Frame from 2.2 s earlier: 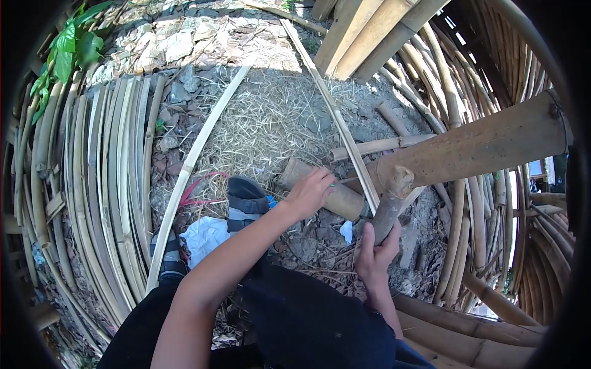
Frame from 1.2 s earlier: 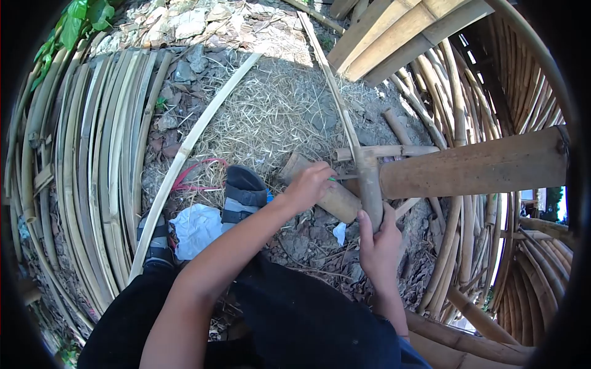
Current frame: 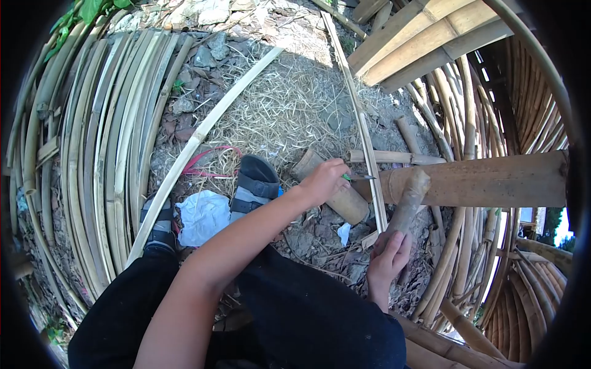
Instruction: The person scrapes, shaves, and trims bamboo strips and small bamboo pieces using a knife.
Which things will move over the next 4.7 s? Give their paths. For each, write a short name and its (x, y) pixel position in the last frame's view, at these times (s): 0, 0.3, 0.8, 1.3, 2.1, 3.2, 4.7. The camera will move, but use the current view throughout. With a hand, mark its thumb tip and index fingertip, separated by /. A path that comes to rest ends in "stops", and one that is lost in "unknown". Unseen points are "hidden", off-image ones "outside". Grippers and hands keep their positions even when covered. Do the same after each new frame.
green-handled knife: (355, 178) (356, 178) (359, 181) (343, 165) (219, 132) (187, 124) (199, 178)
short wooden club: (404, 212) (386, 203) (400, 199) (382, 224) hidden hidden hidden
pale flat bamboo strip: (192, 146) (192, 146) (192, 146) (192, 146) (192, 146) (192, 146) (158, 129)
left hand: (347, 183)/(347, 175) (348, 184)/(350, 176) (347, 183)/(347, 175) (339, 174)/(339, 165) (216, 168)/(204, 160) (168, 171)/(177, 140) (120, 201)/(130, 213)
right hand: (404, 231)/(393, 228) (379, 219)/(386, 215) (391, 219)/(397, 216) (370, 243)/(373, 235) (236, 155)/(234, 133) (155, 172)/(166, 157) (193, 187)/(194, 190)

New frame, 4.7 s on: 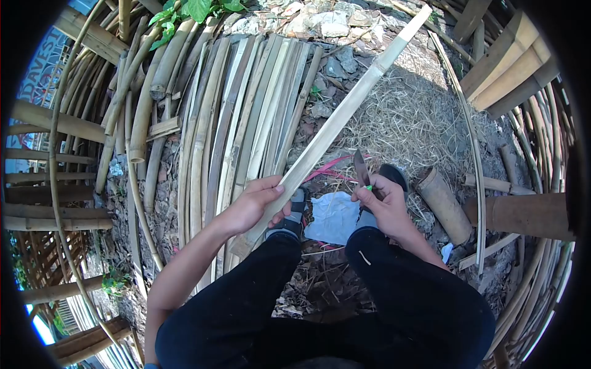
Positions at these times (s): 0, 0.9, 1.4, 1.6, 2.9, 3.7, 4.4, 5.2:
green-handled knife: (365, 178) (325, 221) (327, 218) (333, 210) (328, 220) (346, 196) (367, 216) (323, 219)
pale flat bamboo strip: (331, 129) (362, 154) stops
left hand: (282, 185)/(289, 197) (311, 211)/(329, 216) (314, 216)/(328, 220) (317, 214)/(326, 223) (319, 209)/(334, 215) (320, 210)/(328, 222) (307, 194)/(335, 212) (312, 211)/(324, 222)
right hand: (361, 184)/(357, 188) (330, 224)/(340, 241) (333, 218)/(340, 236) (338, 212)/(345, 229) (333, 221)/(341, 240) (353, 200)/(352, 219) (359, 194)/(356, 211) (324, 220)/(336, 237)

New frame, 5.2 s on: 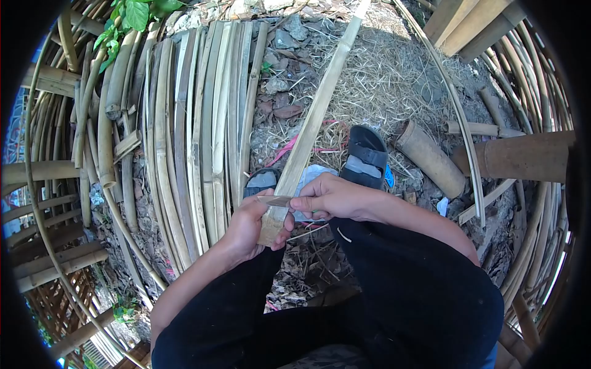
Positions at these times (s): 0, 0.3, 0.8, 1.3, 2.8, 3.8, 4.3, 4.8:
green-handled knife: (288, 202) (287, 198) (286, 205) (289, 188) (316, 140) (303, 152) (299, 183) (294, 187)
left hand: (273, 195)/(290, 205) (272, 193)/(289, 205) (263, 192)/(287, 211) (263, 192)/(286, 215) (258, 194)/(290, 212) (258, 194)/(288, 208) (260, 191)/(285, 208) (258, 187)/(299, 206)
right hand: (289, 203)/(308, 219) (290, 197)/(307, 214) (292, 199)/(302, 214) (292, 189)/(307, 207) (318, 140)/(330, 162) (306, 146)/(320, 166) (303, 185)/(310, 191) (303, 193)/(317, 186)

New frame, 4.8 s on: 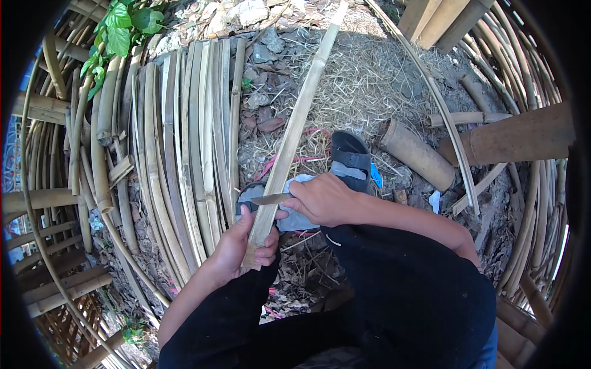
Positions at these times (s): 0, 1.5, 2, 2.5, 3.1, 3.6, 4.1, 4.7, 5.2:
green-handled knife: (280, 198) (293, 156) (292, 161) (307, 121) (306, 119) (296, 136) (306, 115) (303, 116) (312, 94)
left hand: (244, 202)/(285, 216) (251, 208)/(281, 220) (248, 211)/(279, 225) (246, 214)/(277, 231) (246, 214)/(276, 232) stops
right hand: (288, 204)/(302, 196) (298, 161)/(313, 159) (301, 162)/(315, 162) (313, 125)/(326, 132) (314, 124)/(328, 128) (302, 139)/(314, 143) (311, 117)/(326, 127) (308, 120)/(322, 128) (317, 98)/(330, 109)

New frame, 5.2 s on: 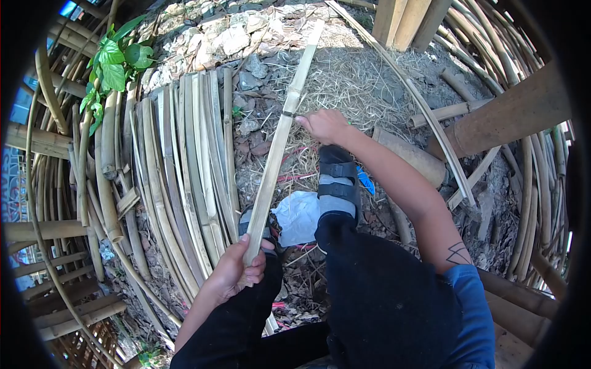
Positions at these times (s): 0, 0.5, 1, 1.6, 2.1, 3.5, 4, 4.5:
green-handled knife: (295, 115) (302, 99) (299, 100) (296, 101) (329, 87) (298, 89) (293, 88) (325, 92)
left hand: (247, 233)/(269, 246) (246, 232)/(269, 246) (244, 234)/(268, 249) (251, 241)/(263, 255) (244, 243)/(261, 261) stops
right hand: (299, 119)/(314, 127) (304, 102)/(319, 112) (304, 110)/(305, 129) (297, 106)/(311, 113) (327, 89)/(340, 99) (300, 97)/(297, 92) (294, 100)/(293, 96) (322, 94)/(330, 109)

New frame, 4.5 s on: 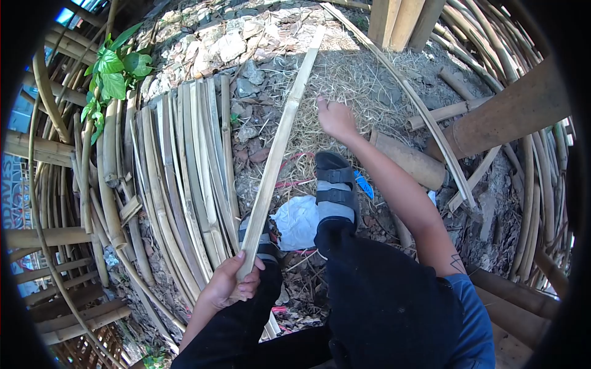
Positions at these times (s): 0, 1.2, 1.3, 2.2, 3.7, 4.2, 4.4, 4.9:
green-handled knife: (320, 98) (291, 130) (303, 113) (267, 203) (299, 119) (267, 190) (285, 138) (299, 102)
pale flat bamboo strip: (275, 154) (275, 157) (275, 155) (264, 167) (271, 164) (272, 159) stops
left hand: (241, 249)/(260, 267) (236, 247)/(253, 270) (235, 247)/(252, 271) (233, 246)/(242, 264) (238, 248)/(248, 267) stops
right hand: (317, 100)/(326, 114) (299, 137)/(315, 141) (309, 118)/(325, 125) (272, 210)/(289, 200) (305, 126)/(318, 132) (278, 193)/(293, 184) (289, 143)/(305, 143) (307, 107)/(322, 112)

